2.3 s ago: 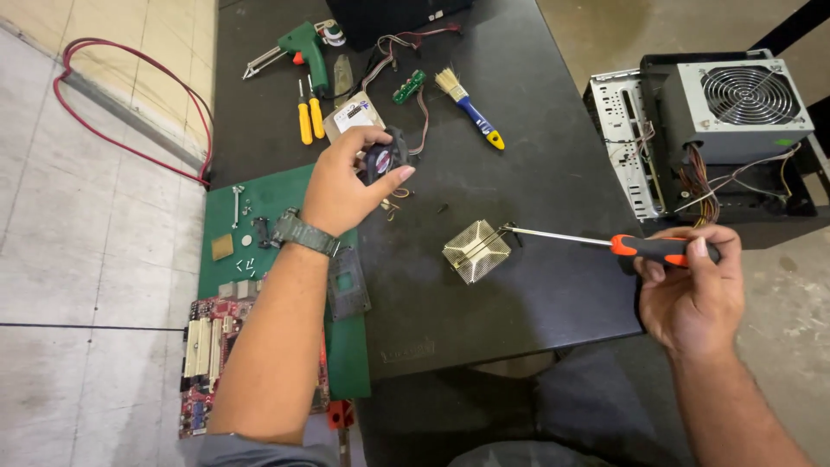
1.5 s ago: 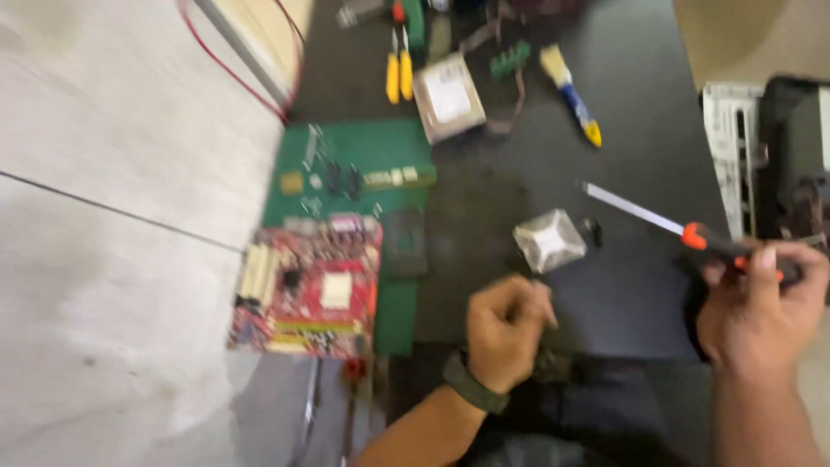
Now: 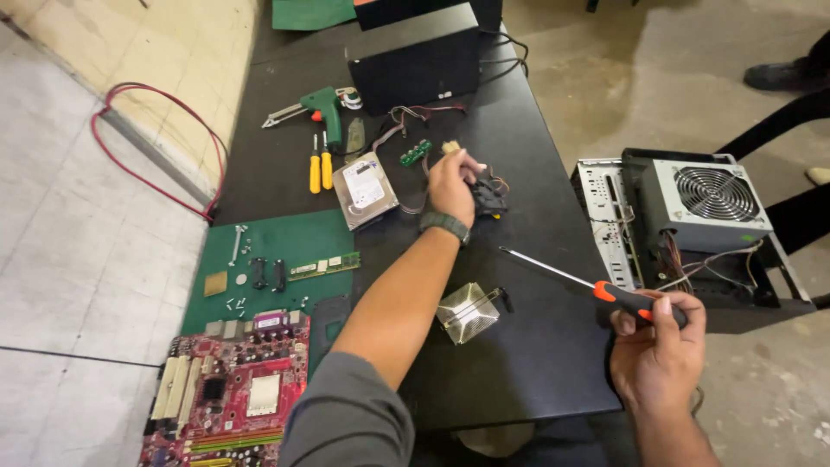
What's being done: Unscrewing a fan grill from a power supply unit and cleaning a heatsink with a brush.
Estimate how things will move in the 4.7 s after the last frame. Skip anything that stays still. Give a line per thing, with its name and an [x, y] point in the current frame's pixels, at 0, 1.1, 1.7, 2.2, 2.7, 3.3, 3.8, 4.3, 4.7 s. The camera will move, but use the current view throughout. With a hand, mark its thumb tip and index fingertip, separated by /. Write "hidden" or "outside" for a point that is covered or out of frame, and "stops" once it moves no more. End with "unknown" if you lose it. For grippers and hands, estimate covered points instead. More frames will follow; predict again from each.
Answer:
small black cooling fan: [488, 196] [475, 212] stops
orange and black screwdriver: [606, 291] [600, 287] [597, 290] [595, 289] [598, 287] [594, 287] [520, 262] [391, 292] [402, 296]
left hand: [460, 153]/[478, 168] [414, 220]/[409, 221] [421, 207]/[420, 215] [425, 250]/[426, 253] [433, 263]/[439, 258] [428, 266]/[446, 267] [448, 386]/[446, 392] [434, 399]/[427, 409] [436, 403]/[422, 419]
right hand: [666, 299]/[668, 304] [658, 295]/[665, 301] [653, 299]/[660, 305] [650, 297]/[659, 301] [651, 296]/[661, 300] [648, 298]/[657, 302] [562, 274]/[561, 247] [391, 346]/[385, 324] [391, 293]/[385, 286]

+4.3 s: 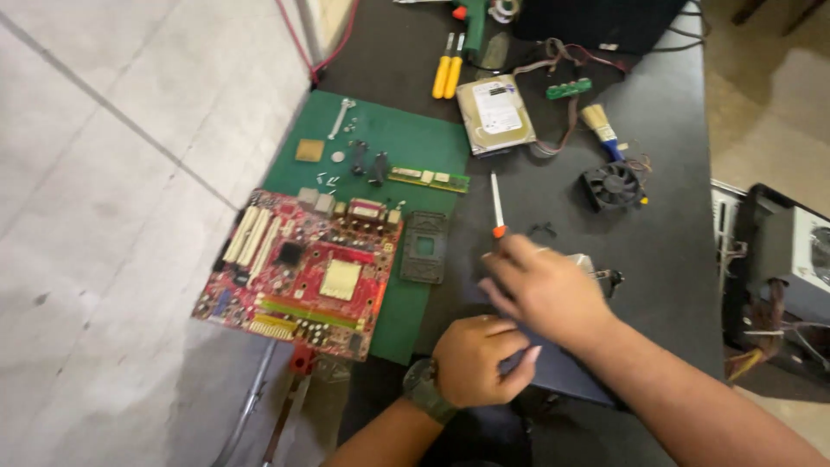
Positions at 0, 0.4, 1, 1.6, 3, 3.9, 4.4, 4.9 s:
orange and black screwdriver: [499, 232] [585, 234] stops
blue and yellow paintbrush: [612, 148] [612, 148] [605, 134] [736, 255] [668, 243] [675, 181] [715, 179] [685, 230]
square aluminium heatsink: [582, 269] [582, 269] [582, 269] [582, 269] [611, 177] [559, 140] [549, 148] [593, 177]
left hand: [536, 351]/[519, 358] [534, 355]/[510, 365] [538, 350]/[512, 361] [575, 329]/[565, 294] [574, 156]/[646, 174] [526, 126]/[581, 122] [516, 134]/[559, 125] [583, 169]/[605, 168]
right hand: [488, 284]/[490, 261] [515, 233]/[505, 224] [589, 141]/[626, 141] [762, 249]/[737, 251] [658, 251]/[665, 231] [670, 199]/[696, 174] [715, 217]/[735, 168] [691, 237]/[665, 225]

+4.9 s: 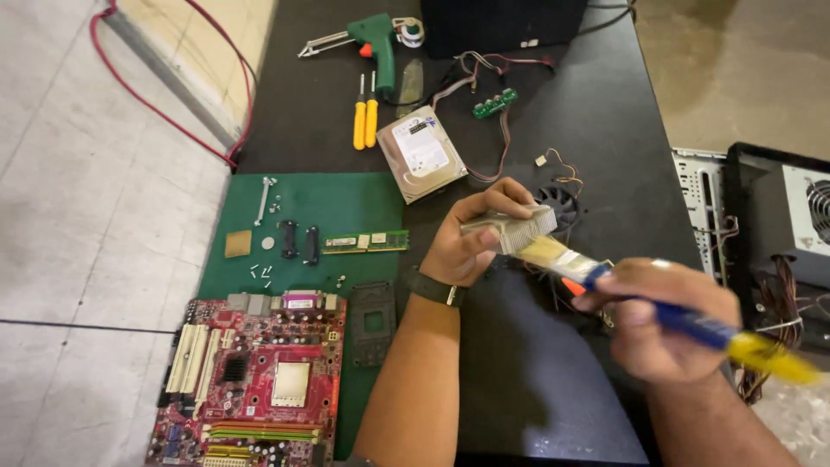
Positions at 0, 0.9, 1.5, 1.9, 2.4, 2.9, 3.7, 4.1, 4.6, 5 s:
blue and yellow paintbrush: [622, 288] [628, 286] [642, 269] [641, 277] [635, 282] [632, 247] [645, 268] [714, 202] [731, 196] [642, 268]
left hand: [494, 232]/[525, 218] [505, 243]/[528, 209] [492, 243]/[524, 213] [484, 232]/[519, 204] [503, 242]/[524, 201] [520, 240]/[517, 224] [522, 232]/[520, 215] [524, 237]/[519, 216] stops
right hand: [626, 303]/[601, 282] [657, 297]/[621, 274] [681, 269]/[644, 262] [678, 279]/[639, 263] [674, 278]/[625, 275] [661, 241]/[626, 244] [653, 243]/[627, 263] [785, 233]/[738, 202] [791, 238]/[763, 200] [642, 255]/[617, 275]

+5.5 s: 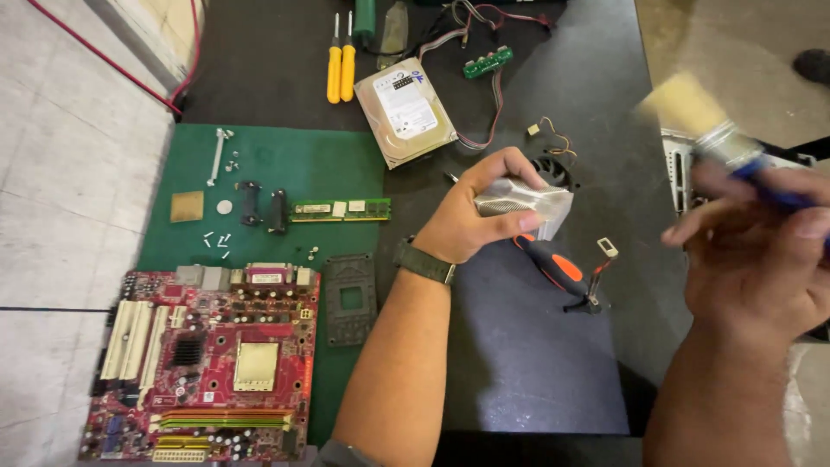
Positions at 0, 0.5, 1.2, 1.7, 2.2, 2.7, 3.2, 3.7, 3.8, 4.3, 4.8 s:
blue and yellow paintbrush: [756, 173] [759, 197] [703, 198] [687, 206] [679, 183] [619, 149] [662, 137] [578, 190] [511, 292] [547, 212] [569, 201]
square aluminium heatsink: [528, 206] [529, 205] [474, 142] [480, 163] [449, 161] [433, 177] [446, 177] stops
left hand: [536, 218]/[535, 192] [533, 207]/[537, 188] [434, 129]/[466, 127] [451, 137]/[500, 140] [421, 126]/[447, 140] [393, 150]/[422, 141] [407, 137]/[450, 150] [390, 143]/[405, 112] [391, 138]/[413, 111] [394, 140]/[418, 114] [392, 140]/[414, 118]
right hand: [813, 220]/[774, 179] [818, 235]/[766, 198] [755, 194]/[710, 175] [784, 192]/[704, 196] [790, 177]/[726, 178] [702, 152]/[655, 143] [746, 152]/[703, 140] [631, 211]/[594, 206] [604, 319]/[544, 295] [605, 247]/[567, 228] [615, 221]/[584, 215]

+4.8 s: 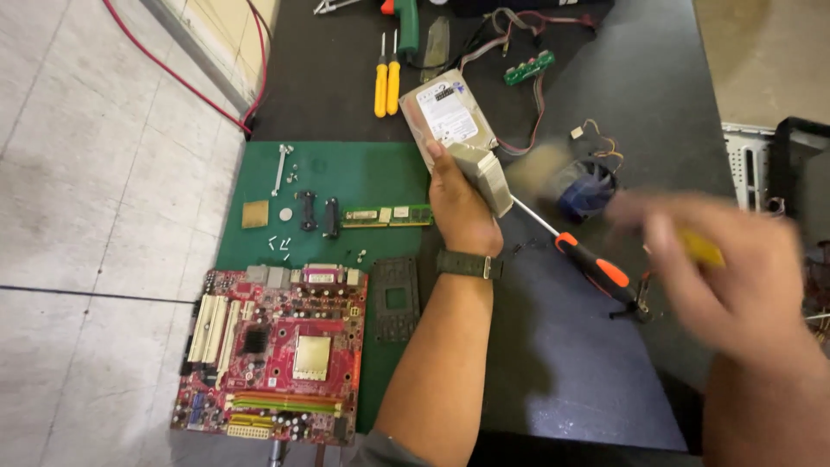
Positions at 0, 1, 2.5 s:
blue and yellow paintbrush: [603, 201] [625, 240] [648, 179]
square aluminium heatsink: [482, 178] [489, 178] [513, 155]
left hand: [429, 148]/[451, 126] [439, 146]/[467, 128] [516, 148]/[494, 139]
right hand: [651, 220]/[620, 215] [693, 234]/[636, 227] [728, 176]/[678, 173]

